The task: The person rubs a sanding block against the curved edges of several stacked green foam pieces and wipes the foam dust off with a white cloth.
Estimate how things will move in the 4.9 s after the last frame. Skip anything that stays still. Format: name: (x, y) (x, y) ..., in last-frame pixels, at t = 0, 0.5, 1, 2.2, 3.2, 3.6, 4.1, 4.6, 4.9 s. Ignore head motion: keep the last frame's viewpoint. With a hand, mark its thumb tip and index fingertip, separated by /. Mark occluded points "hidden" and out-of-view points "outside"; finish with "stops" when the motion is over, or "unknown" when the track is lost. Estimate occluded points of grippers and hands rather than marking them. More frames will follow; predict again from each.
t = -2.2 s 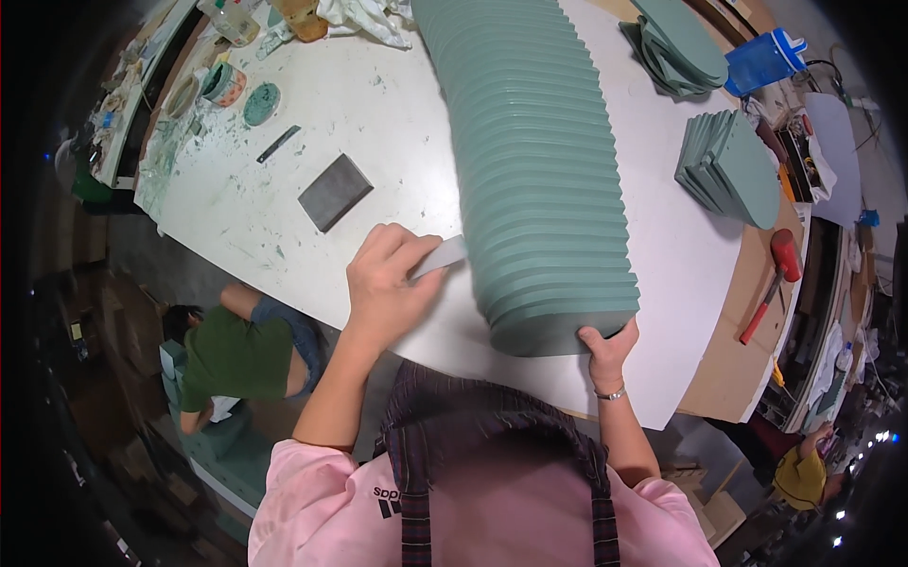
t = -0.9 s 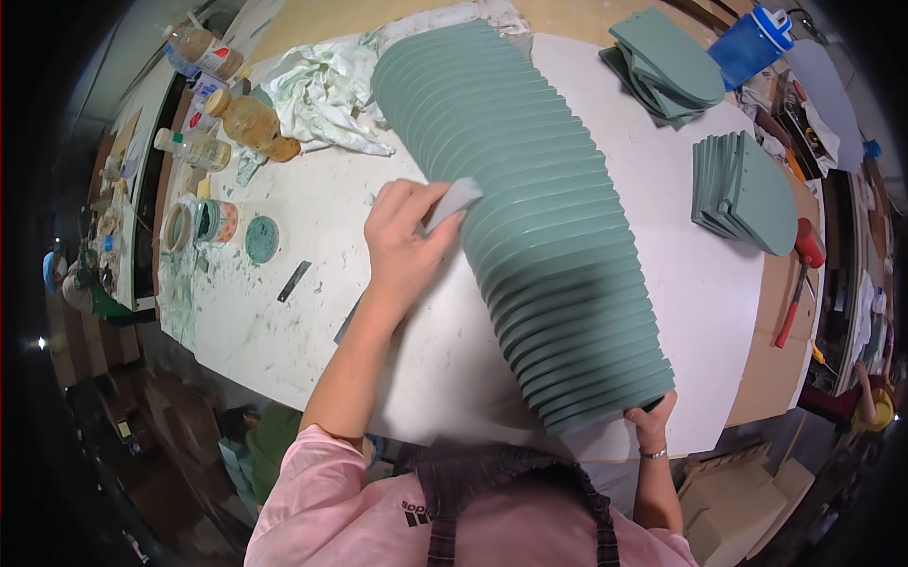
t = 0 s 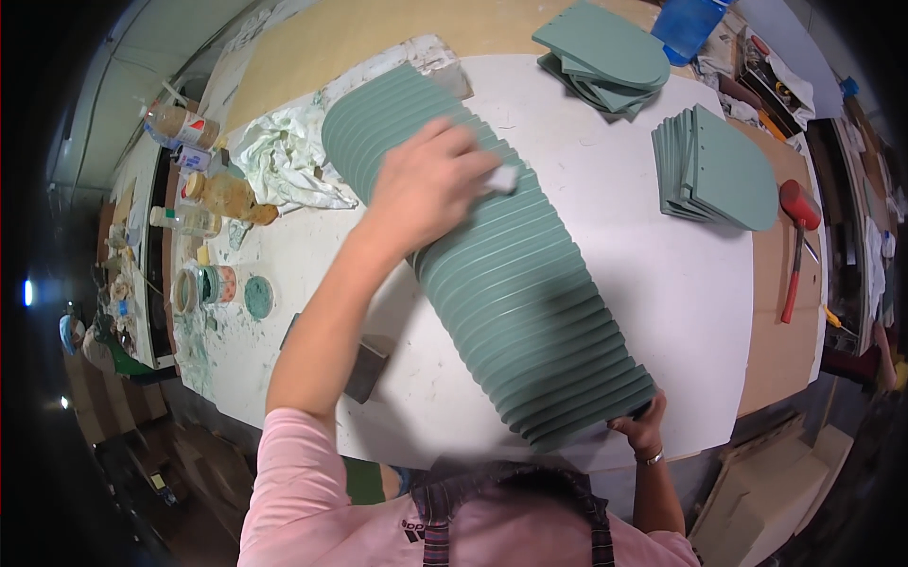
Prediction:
small grey-white sanding block with green face: (501, 179) (469, 179) (470, 147) (401, 189) (428, 156) (445, 127) (474, 98) (481, 106) (420, 136)
left hand: (480, 185)/(492, 163) (460, 180)/(475, 156) (464, 161)/(468, 137) (397, 204)/(383, 191) (419, 159)/(436, 136) (431, 131)/(452, 110) (456, 113)/(464, 92) (471, 117)/(469, 97) (416, 151)/(407, 135)

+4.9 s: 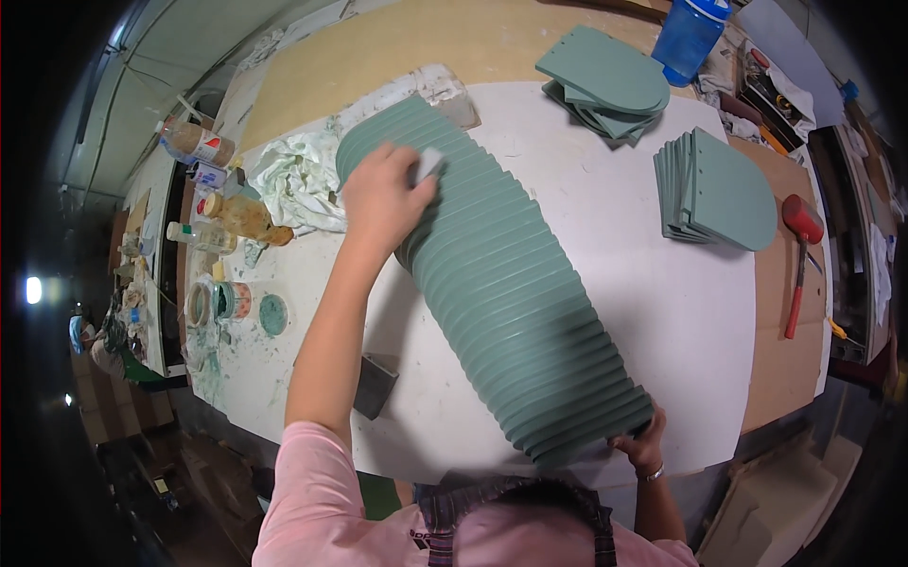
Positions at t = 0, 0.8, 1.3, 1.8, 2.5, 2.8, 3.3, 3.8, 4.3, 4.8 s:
small grey-white sanding block with green face: (428, 166) (374, 254) (432, 186) (427, 168) (387, 184) (421, 169) (425, 171) (423, 173) (448, 151) (383, 217)
left hand: (425, 181)/(416, 164) (387, 248)/(375, 246) (440, 196)/(421, 191) (426, 181)/(404, 187) (391, 193)/(387, 173) (414, 179)/(420, 154) (413, 178)/(429, 151) (405, 176)/(419, 159) (426, 167)/(432, 145) (388, 229)/(377, 223)

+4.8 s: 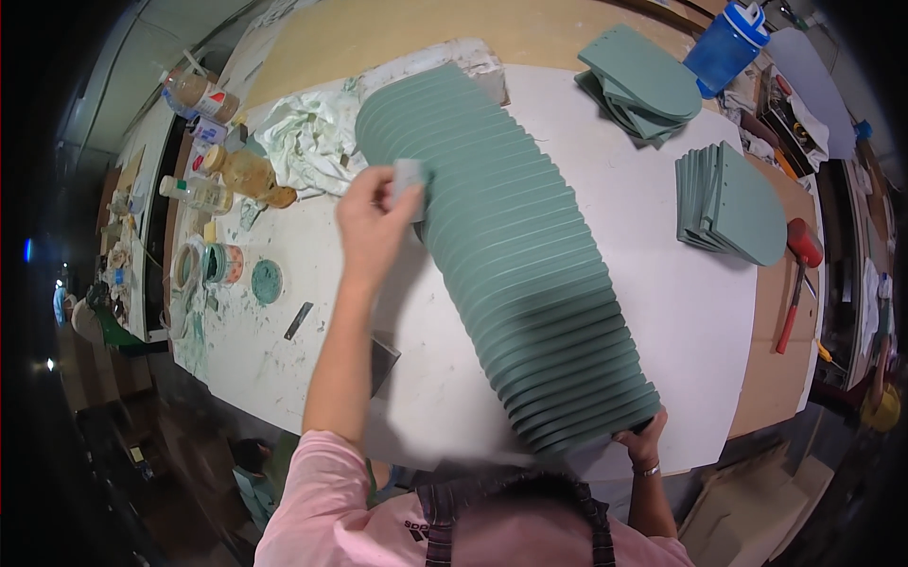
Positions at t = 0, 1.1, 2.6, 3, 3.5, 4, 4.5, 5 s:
small grey-white sanding block with green face: (410, 184) (405, 235) (412, 234) (408, 228) (413, 231) (392, 207) (501, 102) (519, 101)
left hand: (415, 197)/(403, 190) (411, 240)/(398, 222) (421, 245)/(405, 233) (418, 241)/(402, 228) (418, 245)/(406, 228) (397, 212)/(384, 194) (479, 105)/(494, 87) (487, 105)/(512, 87)

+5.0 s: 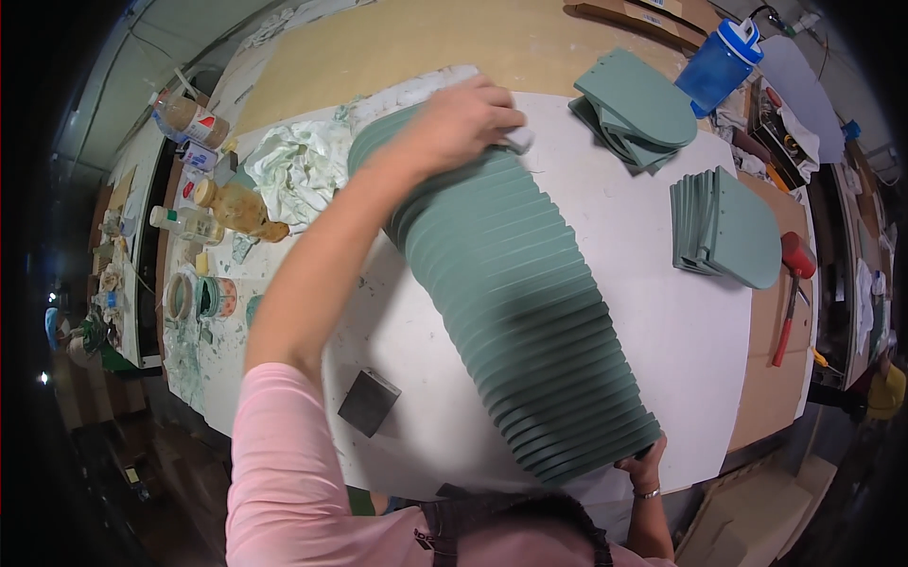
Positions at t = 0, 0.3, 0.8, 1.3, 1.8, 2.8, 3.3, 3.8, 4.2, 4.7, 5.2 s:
small grey-white sanding block with green face: (518, 137) (468, 150) (482, 124) (418, 128) (393, 166) (384, 222) (378, 230) (381, 134) (375, 120) (394, 92) (444, 74)
left hand: (485, 141)/(510, 123) (440, 153)/(462, 134) (459, 133)/(478, 115) (397, 136)/(420, 116) (365, 170)/(387, 147) (376, 231)/(381, 210) (375, 242)/(377, 224) (381, 137)/(374, 139) (395, 126)/(373, 124) (410, 100)/(393, 99) (453, 85)/(431, 80)

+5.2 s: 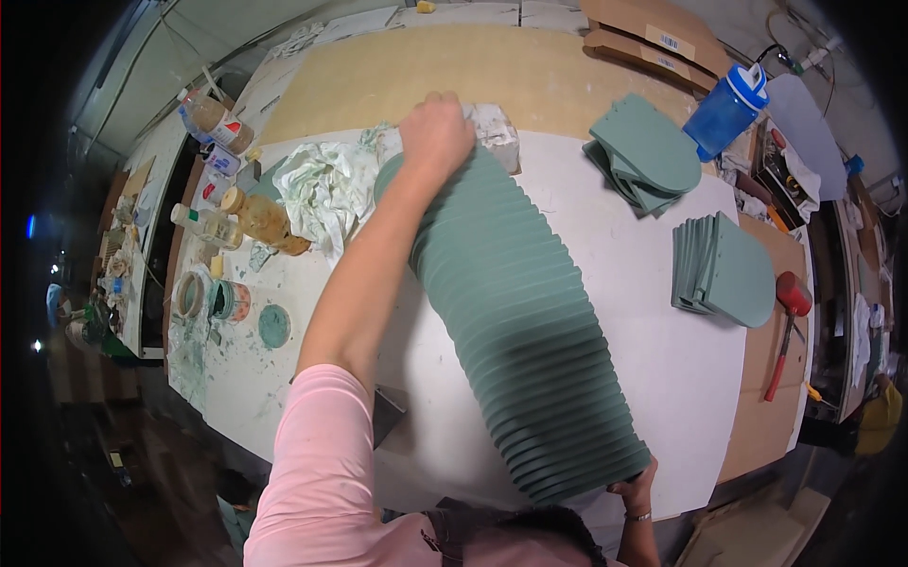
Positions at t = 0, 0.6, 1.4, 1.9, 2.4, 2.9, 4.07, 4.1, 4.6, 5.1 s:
small grey-white sanding block with green face: (467, 112) (398, 143) (398, 273) (403, 420) (489, 447) (504, 528) (262, 330) (261, 329) (259, 319) (248, 307)
left hand: (475, 123)/(454, 116) (406, 149)/(385, 153) (379, 266)/(411, 264) (390, 416)/(406, 406) (487, 450)/(485, 431) (491, 529)/(515, 499) (218, 302)/(218, 301) (219, 301)/(219, 300) (223, 299)/(224, 300) (216, 304)/(218, 301)
right hand: (601, 486)/(618, 444) (606, 482)/(622, 443) (614, 475)/(620, 445) (608, 470)/(620, 432) (601, 473)/(615, 434) (540, 522)/(510, 504) (272, 329)/(273, 333) (270, 328)/(271, 331) (264, 316)/(267, 321) (254, 305)/(256, 309)

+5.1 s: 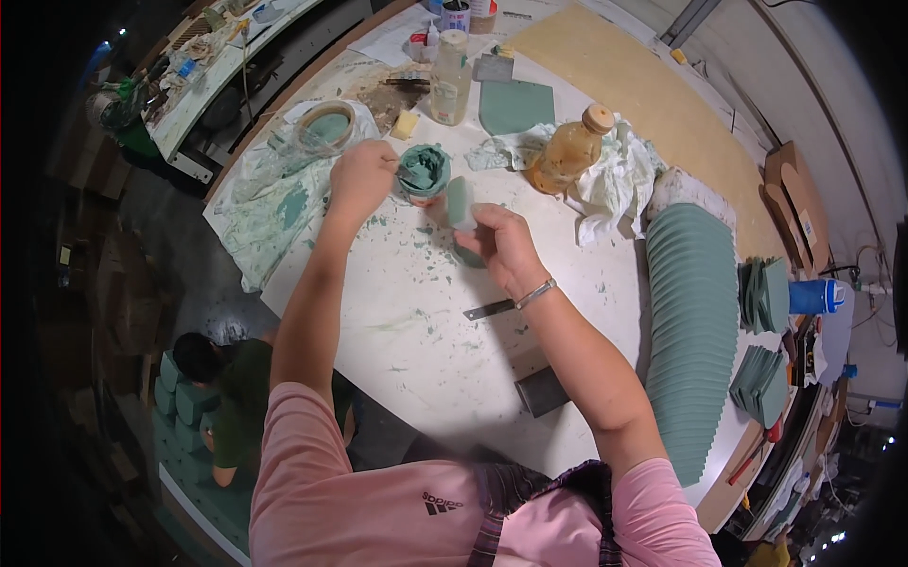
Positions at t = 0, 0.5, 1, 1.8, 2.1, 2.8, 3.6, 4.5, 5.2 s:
small grey-white sanding block with green face: (460, 203) (448, 185) (457, 190) (451, 186) (457, 184) (454, 190) (453, 194) (535, 313) (636, 250)
thin metal putty spatula: (406, 170) (406, 174) (408, 174) (413, 174) (423, 187) (431, 187) (420, 169) stops
left hand: (389, 164)/(391, 162) (380, 175)/(383, 175) (401, 160)/(404, 157) (389, 178)/(393, 179) (409, 200)/(411, 198) (408, 203)/(410, 206) (409, 190)/(411, 190) (528, 315)/(548, 302) (639, 251)/(636, 244)
right hand: (475, 207)/(467, 211) (467, 192)/(452, 193) (474, 197)/(460, 198) (470, 193)/(455, 193) (474, 189)/(458, 189) (472, 193)/(457, 193) (475, 197)/(460, 200) (551, 325)/(533, 316) (661, 508)/(697, 498)

